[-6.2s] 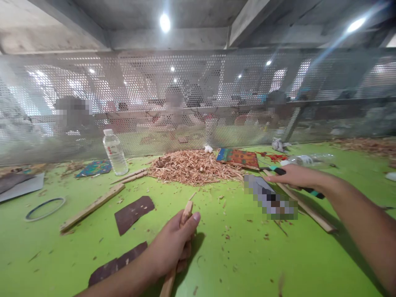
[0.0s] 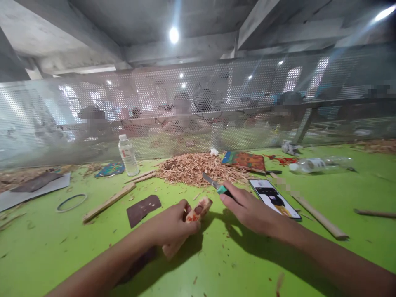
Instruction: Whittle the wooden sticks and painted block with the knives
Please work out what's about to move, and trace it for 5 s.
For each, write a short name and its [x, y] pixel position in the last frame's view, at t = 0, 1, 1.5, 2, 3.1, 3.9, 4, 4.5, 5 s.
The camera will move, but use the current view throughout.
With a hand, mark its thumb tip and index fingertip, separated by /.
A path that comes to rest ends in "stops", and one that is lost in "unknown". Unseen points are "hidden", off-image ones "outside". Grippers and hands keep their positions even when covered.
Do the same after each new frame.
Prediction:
knife with black and teal handle: hidden [213, 214] [213, 215] [215, 203] [222, 191] [213, 213] [212, 216] [213, 199] [212, 207]
wooden stick with red markings: [187, 225] [189, 225] [190, 224] [188, 224] [188, 224] [189, 228] [189, 228] [189, 233] [189, 233]
left hand: [199, 223]/[190, 221] [214, 218]/[203, 222] [213, 214]/[201, 218] [210, 209]/[202, 214] [207, 206]/[199, 213] [214, 215]/[205, 218] [215, 218]/[204, 222] [210, 206]/[201, 217] [212, 209]/[203, 216]

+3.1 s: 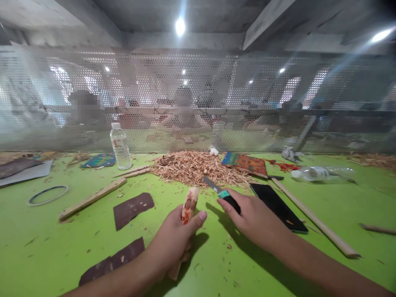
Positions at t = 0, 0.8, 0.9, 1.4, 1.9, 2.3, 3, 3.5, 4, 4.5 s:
knife with black and teal handle: [223, 195] [214, 220] [212, 223] [214, 203] [212, 213] [211, 221] [225, 190] [216, 207] [212, 218] [212, 203]
wooden stick with red markings: [184, 231] [186, 238] [185, 238] [185, 244] [185, 243] [185, 242] [186, 238] [186, 238] [184, 241] [184, 243]
left hand: [207, 211]/[196, 219] [218, 225]/[204, 226] [219, 229]/[203, 231] [212, 212]/[199, 224] [215, 217]/[201, 223] [217, 228]/[199, 241] [209, 214]/[195, 233] [212, 217]/[207, 225] [213, 217]/[199, 238] [206, 208]/[200, 232]
right hand: [219, 201]/[221, 204] [211, 234]/[212, 230] [211, 239]/[211, 233] [213, 212]/[211, 206] unknown

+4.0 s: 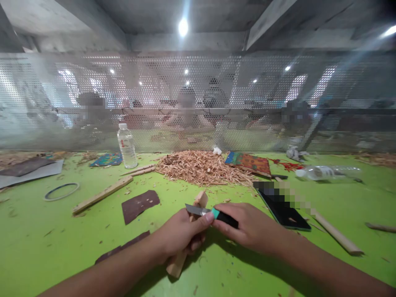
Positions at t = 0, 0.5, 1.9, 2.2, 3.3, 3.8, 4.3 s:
knife with black and teal handle: [215, 214] [216, 200] [220, 201] [217, 208] [222, 198] [215, 211] [229, 185]
left hand: [216, 212]/[203, 232] [210, 204]/[205, 227] [211, 208]/[206, 213] [214, 206]/[207, 215] [218, 213]/[208, 205] [212, 206]/[210, 208] [210, 203]/[204, 203]
right hand: [212, 223]/[219, 226] [215, 206]/[219, 208] [218, 207]/[221, 210] [215, 217]/[220, 220] [221, 204]/[226, 208] [212, 218]/[216, 220] [226, 187]/[229, 194]

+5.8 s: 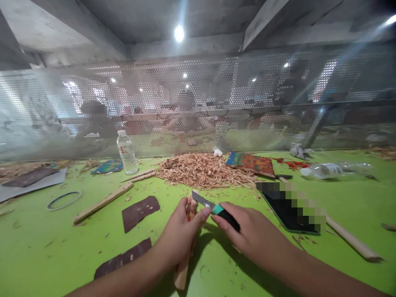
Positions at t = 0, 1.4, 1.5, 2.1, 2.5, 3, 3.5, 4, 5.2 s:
knife with black and teal handle: [217, 210] [215, 213] [217, 210] [219, 207] [218, 214] [217, 219] [223, 201] [222, 209] [240, 189]
wooden stick with red markings: [187, 240] [186, 248] [187, 246] [190, 230] [198, 241] [204, 225] [202, 213] [198, 216] [214, 227]
left hand: [209, 207]/[203, 205] [210, 208]/[206, 216] [211, 206]/[208, 214] [188, 194]/[197, 210] [205, 207]/[204, 214] [193, 201]/[186, 200] [190, 197]/[186, 207] [187, 199]/[184, 211] [202, 216]/[215, 235]
right hand: [214, 218]/[218, 223] [211, 221]/[217, 228] [212, 217]/[217, 224] [209, 217]/[223, 224] [208, 224]/[221, 228] [208, 229]/[220, 231] [212, 214]/[223, 213] [212, 219]/[222, 217] [226, 190]/[233, 205]

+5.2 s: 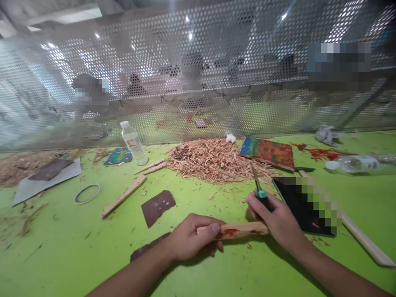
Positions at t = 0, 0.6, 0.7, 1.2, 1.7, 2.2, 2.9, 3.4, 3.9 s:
knife with black and teal handle: [261, 195] [251, 206] [250, 207] [241, 197] [242, 195] [222, 198] [227, 201] [231, 201] [230, 209]
wooden stick with red markings: [232, 231] [228, 238] [225, 244] [220, 252] [215, 230] [207, 198] [213, 201] [216, 195] [216, 197]
left hand: [221, 224]/[232, 235] [216, 241]/[227, 231] [214, 264]/[228, 234] outside/[220, 260] [229, 254]/[221, 225] [228, 219]/[218, 205] [229, 222]/[222, 202] [231, 215]/[224, 204] [234, 222]/[225, 204]
right hand: [246, 196]/[251, 207] [238, 207]/[242, 214] [237, 210]/[240, 216] [231, 202]/[233, 208] [236, 202]/[234, 200] [225, 206]/[220, 197] [229, 209]/[223, 197] [232, 211]/[227, 200] [232, 219]/[224, 205]

